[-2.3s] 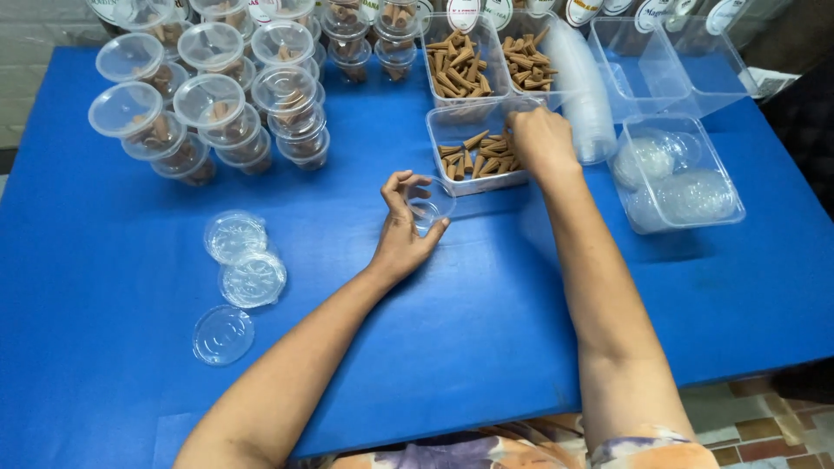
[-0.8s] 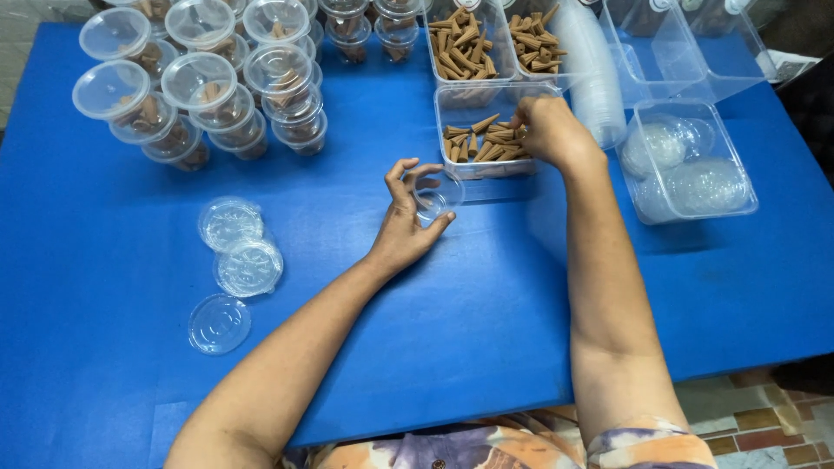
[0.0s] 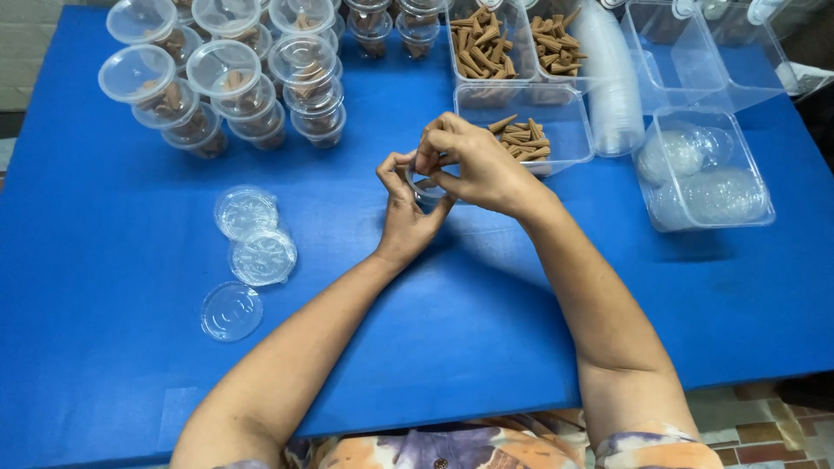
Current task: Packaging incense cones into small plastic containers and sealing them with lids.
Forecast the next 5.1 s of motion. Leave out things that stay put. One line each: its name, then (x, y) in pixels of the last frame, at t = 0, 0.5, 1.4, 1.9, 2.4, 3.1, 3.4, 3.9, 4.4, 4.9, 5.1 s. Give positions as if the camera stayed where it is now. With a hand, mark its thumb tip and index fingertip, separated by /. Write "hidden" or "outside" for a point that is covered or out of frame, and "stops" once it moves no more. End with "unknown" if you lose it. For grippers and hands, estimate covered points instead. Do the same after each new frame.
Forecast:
small clear plastic cup: (429, 186) (435, 188) (444, 174) (444, 174) (444, 174) (439, 184) (438, 183) (445, 174) stops
brown incense cone: hidden hidden hidden (513, 135) (538, 110) (493, 141) (474, 155) (441, 178) stops
left hand: (455, 191)/(411, 159) (460, 197)/(424, 164) (455, 199)/(424, 157) (455, 199)/(425, 157) (458, 200)/(425, 159) (461, 195)/(425, 153) (461, 195)/(423, 154) (461, 198)/(427, 158) stops
right hand: (432, 177)/(425, 167) (451, 178)/(440, 177) (518, 140)/(509, 141) (517, 156)/(513, 146) (536, 119)/(533, 111) (451, 167)/(441, 163) (442, 176)/(438, 179) (493, 119)/(482, 110) (537, 118)/(521, 121) (511, 133)/(496, 137) (510, 140)/(496, 147)

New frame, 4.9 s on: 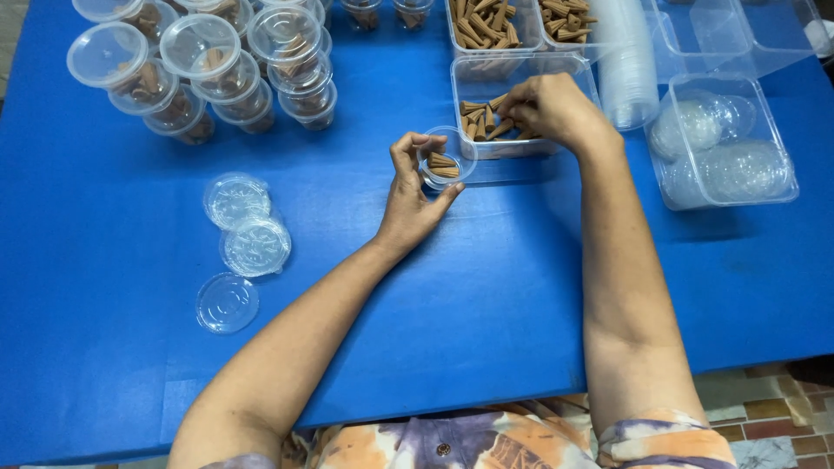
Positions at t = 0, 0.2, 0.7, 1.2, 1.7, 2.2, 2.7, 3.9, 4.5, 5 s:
small clear plastic cup: (447, 156) (447, 156) (447, 158) (444, 155) (438, 159) (437, 163) (435, 171) (446, 157) (447, 156) (441, 159)
brown incense cone: hidden hidden (504, 135) (530, 95) (447, 153) (441, 154) hidden (444, 159) (445, 158) hidden
brown incense cone: hidden hidden hidden hidden hidden hidden hidden hidden (533, 103) (458, 136)
right hand: (515, 111)/(499, 115) (513, 118)/(499, 126) (517, 131)/(500, 134) (525, 98)/(518, 98) (455, 144)/(452, 144) (453, 159)/(444, 152) (443, 165)/(433, 143) (562, 90)/(545, 88) (543, 97)/(529, 97) (459, 149)/(454, 130)

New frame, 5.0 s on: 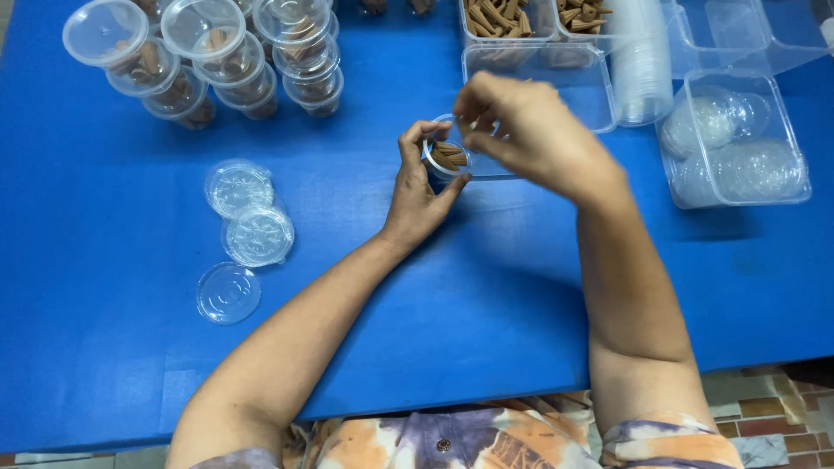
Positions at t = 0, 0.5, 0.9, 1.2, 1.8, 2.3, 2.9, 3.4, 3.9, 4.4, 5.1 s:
small clear plastic cup: (448, 150) (438, 157) (450, 152) (451, 146) (445, 144) (440, 139) (445, 137) (437, 141) (407, 161) (417, 174) (418, 179)
round clear plastic lid: (228, 292) (228, 292) (228, 292) (228, 292) (228, 292) (228, 292) (228, 292) (225, 330) (417, 165) (419, 173) (421, 171)
brown incense cone: (468, 126) (461, 143) (455, 155) (454, 153) (448, 149) hidden hidden hidden hidden hidden hidden
left hand: (469, 176)/(437, 126) (467, 173)/(435, 127) (469, 175)/(434, 128) (469, 176)/(432, 130) (463, 173)/(424, 125) (459, 164)/(417, 117) (462, 165)/(422, 115) (457, 165)/(412, 116) (434, 178)/(381, 139) (439, 202)/(396, 143) (409, 179)/(402, 149)
right hand: (469, 140)/(464, 120) (450, 157)/(451, 154) (472, 128)/(464, 128) (531, 84)/(524, 74) (534, 87)/(542, 85) (505, 72)/(503, 65) (259, 309)/(256, 307) (226, 339)/(230, 333) (435, 166)/(451, 141) (435, 170)/(448, 152) (441, 168)/(451, 148)

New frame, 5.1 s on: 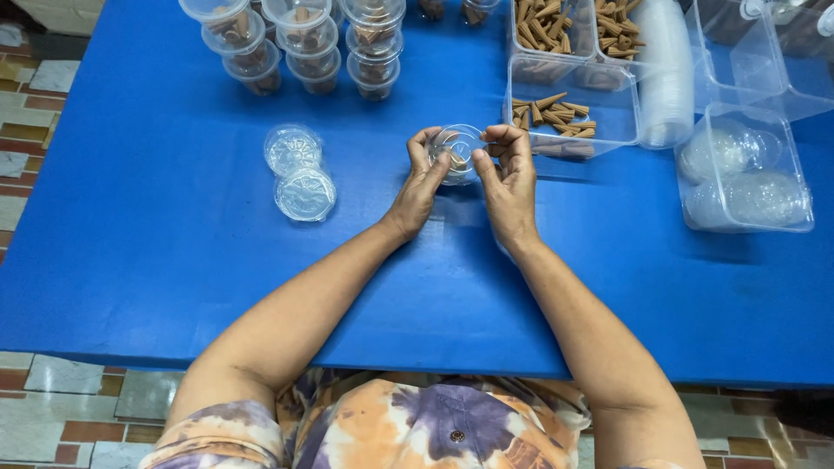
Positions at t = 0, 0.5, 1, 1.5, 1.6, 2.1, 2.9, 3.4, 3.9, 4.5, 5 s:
small clear plastic cup: (456, 158) (454, 159) (450, 167) (455, 171) (455, 172) (462, 171) (458, 178) (456, 180) (463, 182) (458, 176) (453, 171)
round clear plastic lid: (459, 151) (454, 153) (450, 163) (455, 169) (455, 169) (462, 167) (458, 177) (456, 180) (463, 182) (458, 175) (453, 168)
left hand: (450, 154)/(444, 130) (439, 150)/(445, 135) (434, 145)/(452, 142) (440, 146)/(455, 149) (442, 145)/(454, 150) (468, 167)/(455, 143) (465, 163)/(455, 150) (461, 160)/(452, 150) (469, 165)/(463, 156) (447, 147)/(458, 135) (439, 143)/(453, 138)
right hand: (478, 149)/(490, 133) (474, 149)/(487, 134) (473, 153)/(466, 145) (475, 150)/(469, 146) (474, 152)/(470, 147) (481, 144)/(476, 145) (468, 157)/(467, 145) (471, 159)/(468, 155) (476, 153)/(480, 140) (477, 154)/(475, 144) (476, 153)/(469, 145)

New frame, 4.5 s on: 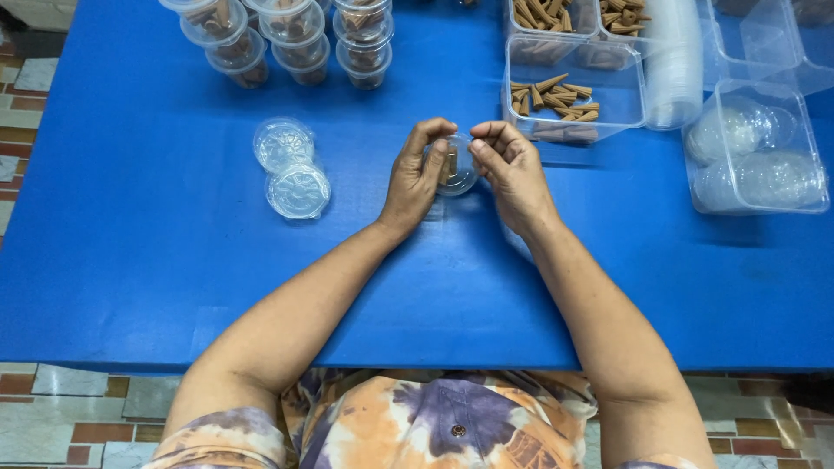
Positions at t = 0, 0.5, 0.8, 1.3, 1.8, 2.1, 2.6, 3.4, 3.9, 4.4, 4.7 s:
small clear plastic cup: (455, 167) (449, 161) (440, 155) (441, 145) (453, 133) (453, 132) (451, 131) (462, 147) (466, 158) (462, 162) (454, 150)
round clear plastic lid: (455, 165) (449, 158) (440, 152) (441, 140) (453, 130) (453, 129) (452, 127) (462, 146) (466, 158) (462, 161) (454, 147)
left hand: (441, 137)/(453, 123) (433, 132)/(448, 126) (420, 125)/(436, 121) (412, 124)/(432, 114) (452, 150)/(435, 101) (458, 153)/(432, 101) (426, 139)/(433, 104) (439, 146)/(456, 107) (448, 154)/(470, 120) (441, 149)/(470, 120) (430, 139)/(454, 106)
right hand: (473, 143)/(472, 132) (473, 142)/(465, 133) (462, 147)/(455, 127) (456, 153)/(457, 112) (486, 134)/(477, 106) (486, 132)/(475, 103) (481, 139)/(473, 107) (490, 134)/(473, 123) (490, 131)/(475, 130) (482, 137)/(474, 138) (481, 134)/(470, 126)

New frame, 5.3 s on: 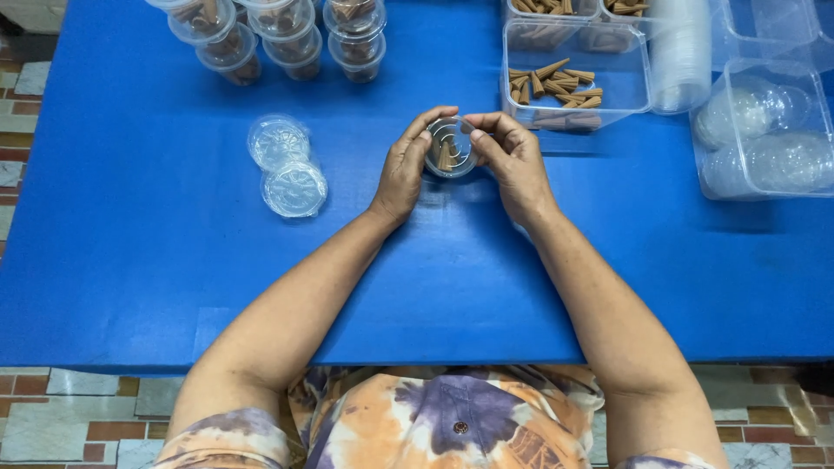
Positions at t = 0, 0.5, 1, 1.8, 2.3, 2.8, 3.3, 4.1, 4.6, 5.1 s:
small clear plastic cup: (451, 147) (436, 131) (447, 132) (426, 35) outside stops
round clear plastic lid: (451, 145) (435, 128) (447, 129) (425, 26) outside stops
left hand: (426, 136)/(455, 107) (412, 126)/(431, 92) (419, 126)/(430, 89) (397, 116)/(388, 90) (400, 115)/(402, 92) (400, 116)/(405, 93) (400, 116)/(412, 98) (475, 188)/(475, 197) (489, 216)/(508, 204) (482, 158)/(482, 128)
right hand: (471, 134)/(464, 119) (430, 177)/(460, 93) (430, 162)/(471, 90) (411, 56)/(457, 2) (399, 23)/outside (392, 20)/outside (390, 23)/outside (401, 108)/(395, 106) (353, 151)/(356, 155) (696, 72)/(679, 66)

